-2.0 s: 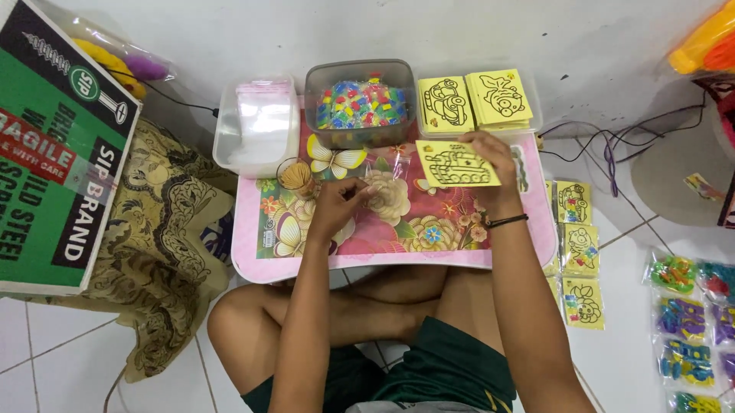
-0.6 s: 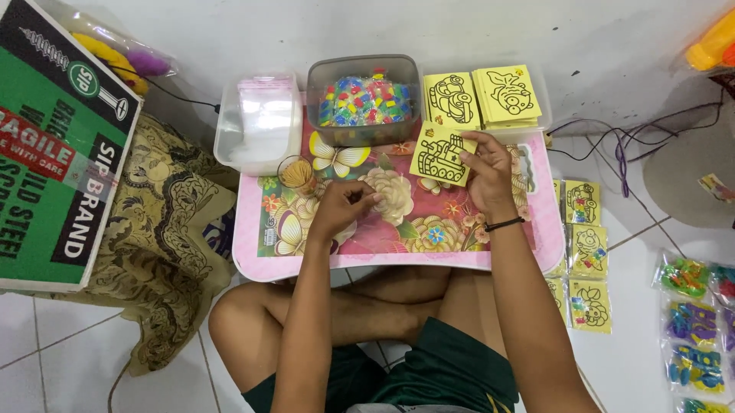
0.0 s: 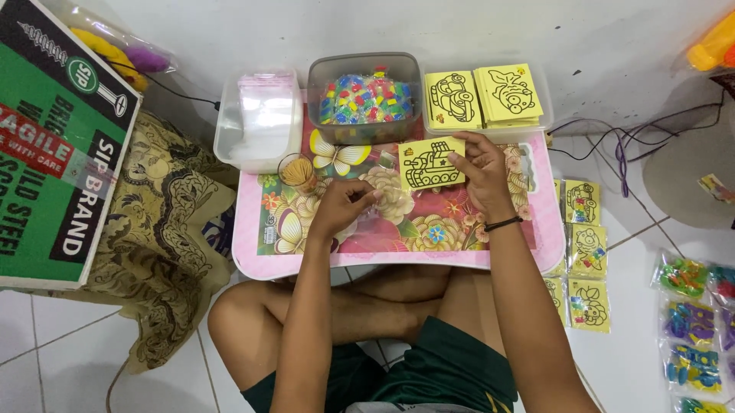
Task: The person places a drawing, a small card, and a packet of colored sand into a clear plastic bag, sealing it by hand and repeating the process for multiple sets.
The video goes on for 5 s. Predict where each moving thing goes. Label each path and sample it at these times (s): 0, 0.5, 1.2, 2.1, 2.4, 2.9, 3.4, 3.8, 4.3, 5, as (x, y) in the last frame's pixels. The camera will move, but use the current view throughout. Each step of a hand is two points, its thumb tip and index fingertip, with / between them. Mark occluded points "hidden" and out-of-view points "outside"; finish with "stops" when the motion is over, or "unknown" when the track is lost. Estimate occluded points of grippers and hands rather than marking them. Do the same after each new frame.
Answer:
yellow tank drawing card: (433, 164) (431, 169) (427, 173) (449, 147) (433, 152) (429, 158) (421, 184) (413, 189) (439, 178) (419, 172)
clear plastic bag: (370, 209) (370, 211) (372, 215) (374, 207) (374, 205) (373, 208) (378, 218) (378, 217) (378, 192) (397, 180)
left hand: (380, 197)/(377, 204) (381, 197)/(375, 206) (383, 201)/(380, 205) (383, 203)/(379, 204) (384, 202)/(379, 205) (383, 198)/(379, 205) (384, 200)/(380, 202) (385, 205)/(388, 196) (343, 178)/(355, 188) (379, 193)/(382, 191)
right hand: (450, 158)/(456, 136) (447, 157)/(449, 140) (443, 159)/(449, 132) (471, 153)/(472, 149) (446, 159)/(451, 161) (444, 161)/(449, 164) (433, 182)/(434, 180) (428, 195)/(425, 186) (447, 185)/(446, 167) (436, 172)/(445, 153)

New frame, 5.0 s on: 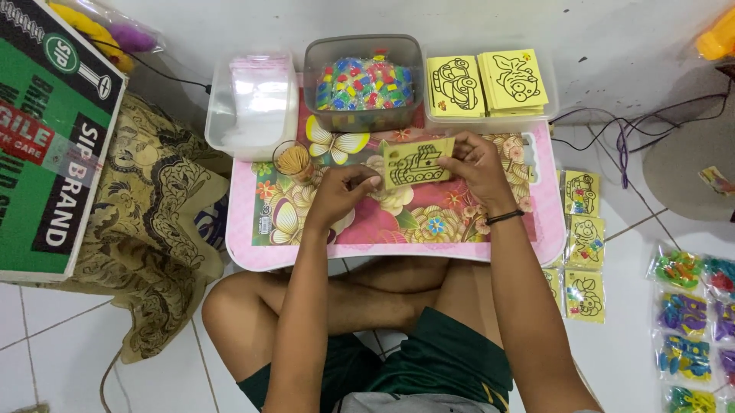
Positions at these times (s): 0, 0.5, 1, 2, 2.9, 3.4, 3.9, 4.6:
yellow tank drawing card: (418, 162) (399, 169) (381, 172) (381, 168) (377, 161) (372, 156) (380, 164) (375, 163)
clear plastic bag: (396, 170) (408, 169) (399, 171) (398, 164) (396, 158) (388, 153) (395, 163) (389, 162)
left hand: (377, 183)/(380, 181) (378, 183)/(376, 185) (373, 184)/(374, 181) (370, 173)/(371, 170) (356, 166)/(358, 153) (353, 161)/(354, 147) (358, 162)/(356, 149) (358, 163)/(362, 171)
right hand: (436, 162)/(445, 143) (436, 164)/(437, 147) (432, 179)/(423, 164) (438, 163)/(434, 133) (454, 152)/(451, 125) (462, 149)/(454, 130) (439, 85)/(434, 79) (363, 84)/(357, 80)

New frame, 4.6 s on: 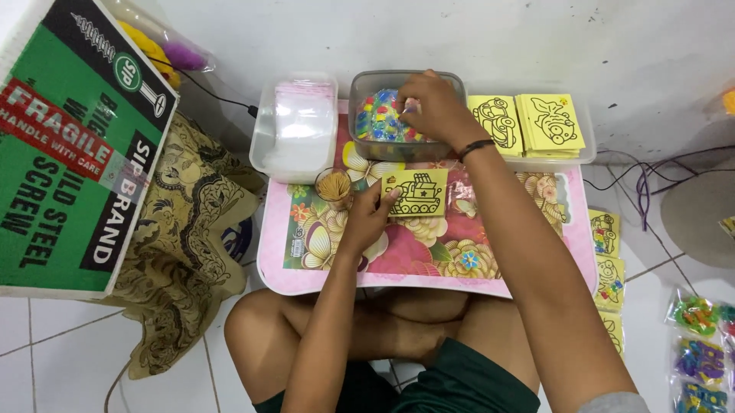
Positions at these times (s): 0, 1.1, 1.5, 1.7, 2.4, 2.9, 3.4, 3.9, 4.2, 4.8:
yellow tank drawing card: (413, 193) (410, 194) (412, 196) (414, 194) (425, 206) (420, 214) (422, 209) (422, 210) (422, 211) (417, 205)
clear plastic bag: (427, 193) (430, 193) (430, 195) (429, 193) (437, 206) (435, 215) (439, 210) (438, 211) (436, 212) (433, 205)
colored sand packet: hidden (490, 186) (457, 189) (437, 188) (425, 199) (418, 210) (414, 197) (414, 198) (411, 200) (404, 197)
left hand: (397, 192)/(398, 199) (390, 191)/(392, 183) (392, 193)/(396, 187) (393, 194)/(400, 189) (411, 210)/(400, 223) (401, 210)/(402, 214) (406, 204)/(403, 218) (408, 199)/(389, 225) (404, 200)/(389, 225) (400, 194)/(391, 219)
right hand: (407, 116)/(403, 112) (501, 189)/(495, 178) (469, 192)/(473, 177) (455, 188)/(469, 171) (432, 205)/(442, 196) (435, 212)/(432, 195) (436, 200)/(434, 188) (434, 200)/(433, 190) (432, 202)/(432, 190) (452, 181)/(447, 187)

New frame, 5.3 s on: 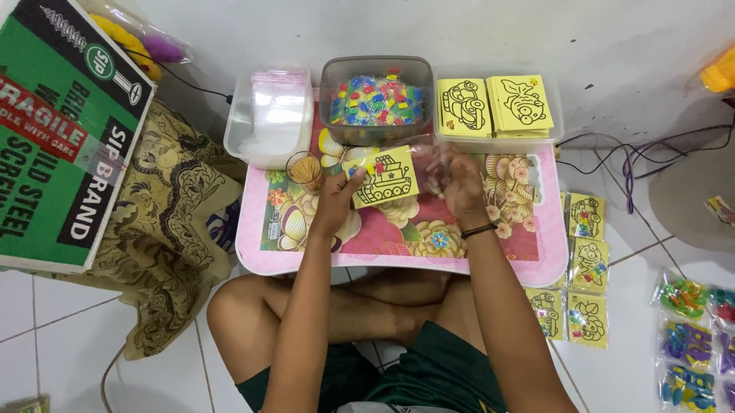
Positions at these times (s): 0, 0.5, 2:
left hand: (359, 169)/(367, 189) (362, 170)/(362, 191) (364, 175)/(375, 174)
right hand: (457, 158)/(433, 169) (470, 151)/(459, 177) (328, 158)/(317, 155)

